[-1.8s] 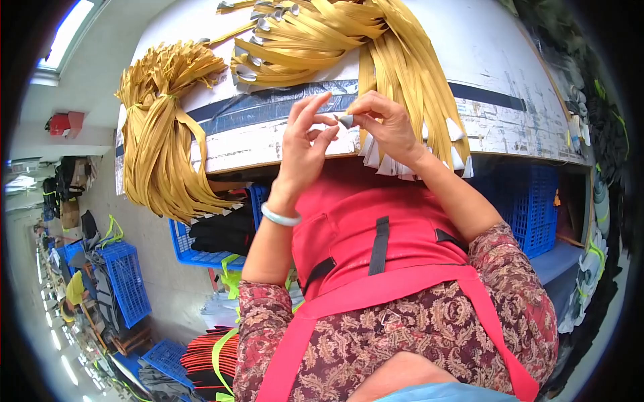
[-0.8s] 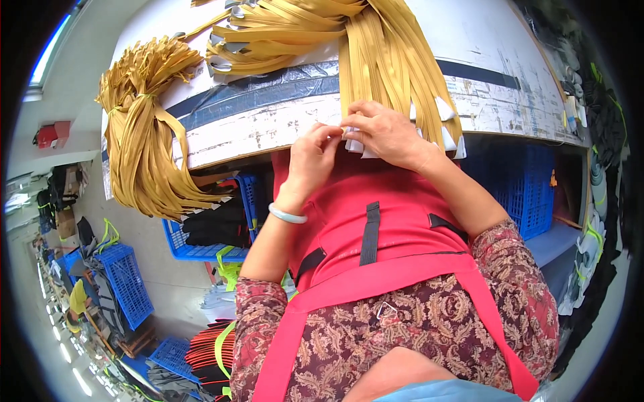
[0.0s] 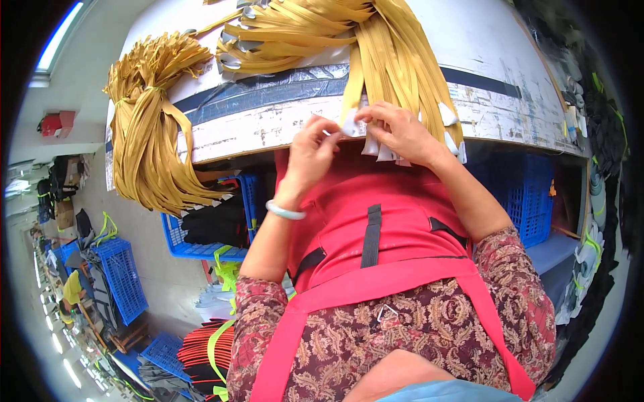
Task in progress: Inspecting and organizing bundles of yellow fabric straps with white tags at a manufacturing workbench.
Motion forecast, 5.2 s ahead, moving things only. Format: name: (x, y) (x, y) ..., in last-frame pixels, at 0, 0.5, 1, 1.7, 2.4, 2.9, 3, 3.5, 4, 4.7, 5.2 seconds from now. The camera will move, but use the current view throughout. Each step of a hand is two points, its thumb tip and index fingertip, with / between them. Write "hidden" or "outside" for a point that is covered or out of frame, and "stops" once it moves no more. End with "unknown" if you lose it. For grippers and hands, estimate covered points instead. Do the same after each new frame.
yellow strap with white tag: (354, 82) (353, 63) (350, 58) (340, 65) (309, 62) (289, 62) stops
yellow strap with white tag: hidden hidden hidden hidden hidden (375, 94) (375, 94) (375, 95) (358, 77) (363, 71) (368, 67)
left hand: (337, 135)/(339, 133) (334, 118)/(335, 114) (333, 110)/(326, 99) (326, 110)/(332, 106) (337, 138)/(339, 133) (368, 173)/(364, 168) (365, 175)/(363, 170) (364, 171)/(366, 167) (348, 134)/(346, 128) (353, 132)/(351, 119) (347, 122)/(342, 106)
right hand: (370, 127)/(363, 121) (348, 119)/(348, 111) (338, 102)/(342, 101) (348, 89)/(346, 90) (395, 116)/(396, 119) (378, 158)/(377, 155) (379, 157)/(380, 153) (384, 155)/(383, 149) (358, 129)/(357, 129) (360, 123)/(361, 124) (354, 116)/(355, 112)

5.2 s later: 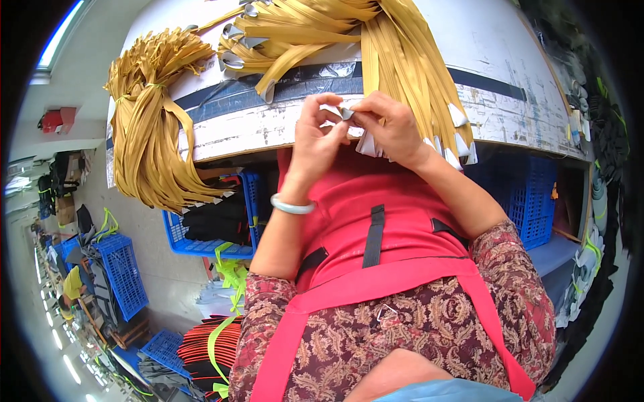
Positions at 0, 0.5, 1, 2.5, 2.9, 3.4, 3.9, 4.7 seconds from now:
yellow strap with white tag: (369, 66) (355, 77) hidden hidden hidden hidden hidden hidden
yellow strap with white tag: hidden hidden hidden (390, 85) (386, 72) (377, 51) (369, 50) (370, 64)
left hand: (348, 122)/(343, 106) (339, 123)/(338, 126) (351, 146)/(356, 142) (382, 152)/(390, 141) (378, 125)/(377, 122) (375, 119)/(373, 113) (359, 117)/(356, 108) (344, 118)/(348, 108)
right hand: (355, 116)/(357, 112) (369, 113)/(370, 124) (401, 149)/(407, 141) (393, 150)/(395, 145) (398, 131)/(396, 126) (386, 100)/(380, 103) (368, 106)/(370, 100) (362, 107)/(359, 107)

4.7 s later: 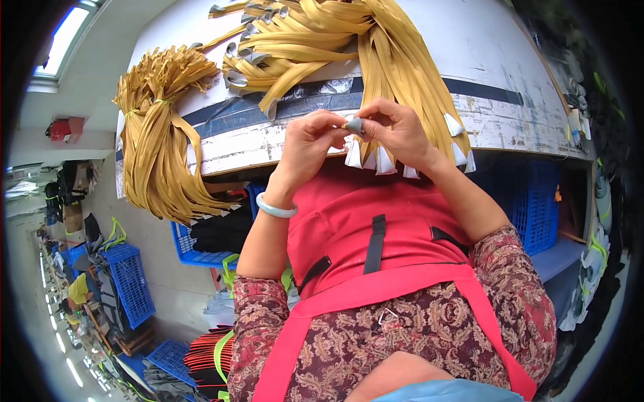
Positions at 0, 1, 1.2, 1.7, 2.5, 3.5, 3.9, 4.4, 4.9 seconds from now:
yellow strap with white tag: hidden (376, 105) (370, 95) (361, 77) (274, 76) hidden hidden hidden hidden
yellow strap with white tag: hidden hidden hidden hidden hidden (366, 92) (373, 79) (324, 81) hidden
left hand: (345, 133)/(348, 123) (369, 168)/(379, 166) (364, 162)/(364, 154) (353, 123)/(350, 119) (228, 104)/(230, 101) (360, 152)/(359, 145) (352, 133)/(343, 116) (287, 116)/(285, 120) (349, 165)/(362, 158)
right hand: (361, 122)/(359, 121) (392, 153)/(393, 149) (376, 145)/(374, 145) (357, 134)/(360, 129) (406, 97)/(406, 106) (371, 152)/(369, 147) (360, 120)/(364, 117) (397, 91)/(394, 97) (375, 160)/(376, 156)

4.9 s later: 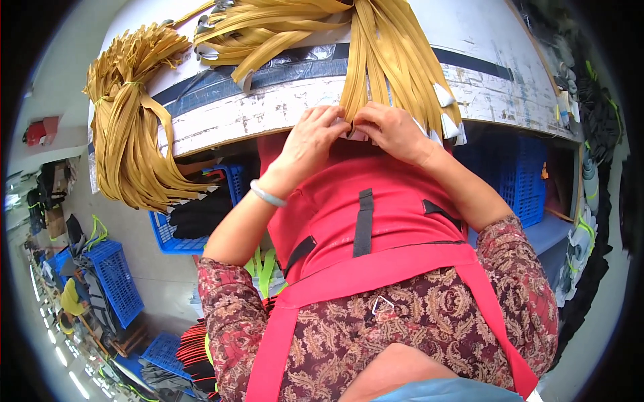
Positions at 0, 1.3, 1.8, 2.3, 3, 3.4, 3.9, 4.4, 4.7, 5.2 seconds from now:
yellow strap with white tag: (354, 72) (352, 43) (362, 38) (343, 59) hidden hidden hidden hidden hidden hidden
yellow strap with white tag: hidden hidden hidden hidden (366, 72) (362, 59) (359, 37) (355, 39) (343, 50) (318, 47)
left hand: (332, 136)/(346, 127) (327, 99)/(330, 92) (326, 101)/(327, 100) (328, 104)/(324, 103) (333, 140)/(338, 134) (343, 130)/(341, 126) (343, 110)/(343, 100) (323, 93)/(324, 80) (320, 100)/(322, 96) (279, 88)/(278, 92)
right hand: (360, 129)/(361, 125) (339, 97)/(341, 96) (339, 73)/(346, 69) (344, 83)/(345, 87) (365, 137)/(369, 132) (356, 120)/(355, 123) (355, 113)/(356, 106) (335, 85)/(336, 80) (339, 92)/(335, 90) (357, 92)/(357, 98)

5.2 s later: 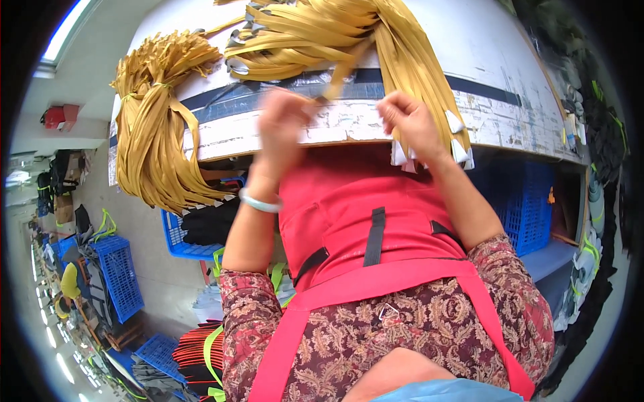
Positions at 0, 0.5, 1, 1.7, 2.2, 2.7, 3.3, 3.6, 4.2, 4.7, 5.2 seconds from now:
yellow strap with white tag: hidden (387, 95) (387, 95) (382, 75) (376, 68) (372, 75) hidden hidden hidden hidden hidden
yellow strap with white tag: hidden hidden hidden hidden hidden hidden hidden (396, 89) (383, 76) (375, 78) (373, 77)
left hand: (304, 106)/(303, 110) (379, 165)/(387, 159) (377, 163)/(389, 161) (361, 138)/(364, 134) (355, 118)/(353, 116) (353, 124)/(352, 125) (364, 154)/(368, 148) (411, 166)/(415, 156) (376, 159)/(379, 148) (366, 142)/(362, 133) (350, 127)/(344, 113)
right hand: (374, 115)/(374, 120) (397, 165)/(401, 162) (403, 153)/(403, 151) (372, 136)/(372, 127) (361, 118)/(368, 113) (365, 116)/(368, 118) (427, 160)/(434, 159) (417, 165)/(423, 161) (387, 139)/(389, 136) (376, 140)/(379, 135) (365, 122)/(369, 118)

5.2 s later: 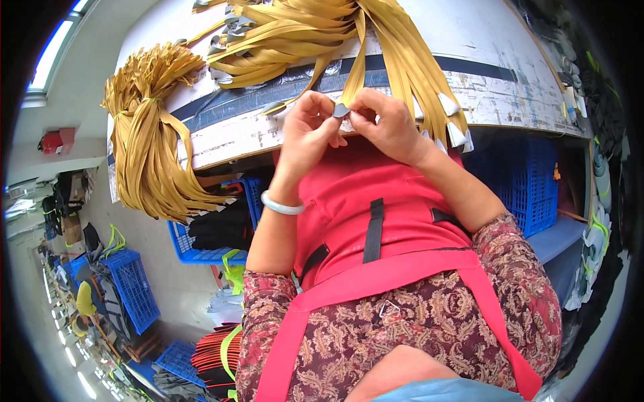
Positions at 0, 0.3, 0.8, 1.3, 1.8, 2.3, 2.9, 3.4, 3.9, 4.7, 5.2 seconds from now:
yellow strap with white tag: (358, 66) (351, 68) (254, 71) hidden hidden hidden hidden hidden hidden hidden hidden
yellow strap with white tag: hidden hidden hidden (372, 66) (360, 63) (355, 57) (364, 56) (267, 28) hidden hidden hidden
left hand: (340, 121)/(331, 107) (342, 121)/(343, 117) (193, 114)/(190, 109) (390, 144)/(399, 137) (366, 133)/(365, 129) (361, 115)/(359, 108) (347, 117)/(349, 106) (196, 95)/(188, 88) (388, 160)/(402, 151) (388, 155)/(399, 141) (391, 145)/(390, 140)
right hand: (354, 113)/(359, 109) (357, 111)/(356, 111) (433, 126)/(437, 133) (405, 145)/(408, 139) (383, 127)/(379, 123) (370, 118)/(375, 114) (360, 109)/(357, 105) (404, 91)/(403, 101) (397, 163)/(397, 160) (401, 169)/(400, 166) (416, 154)/(413, 150)

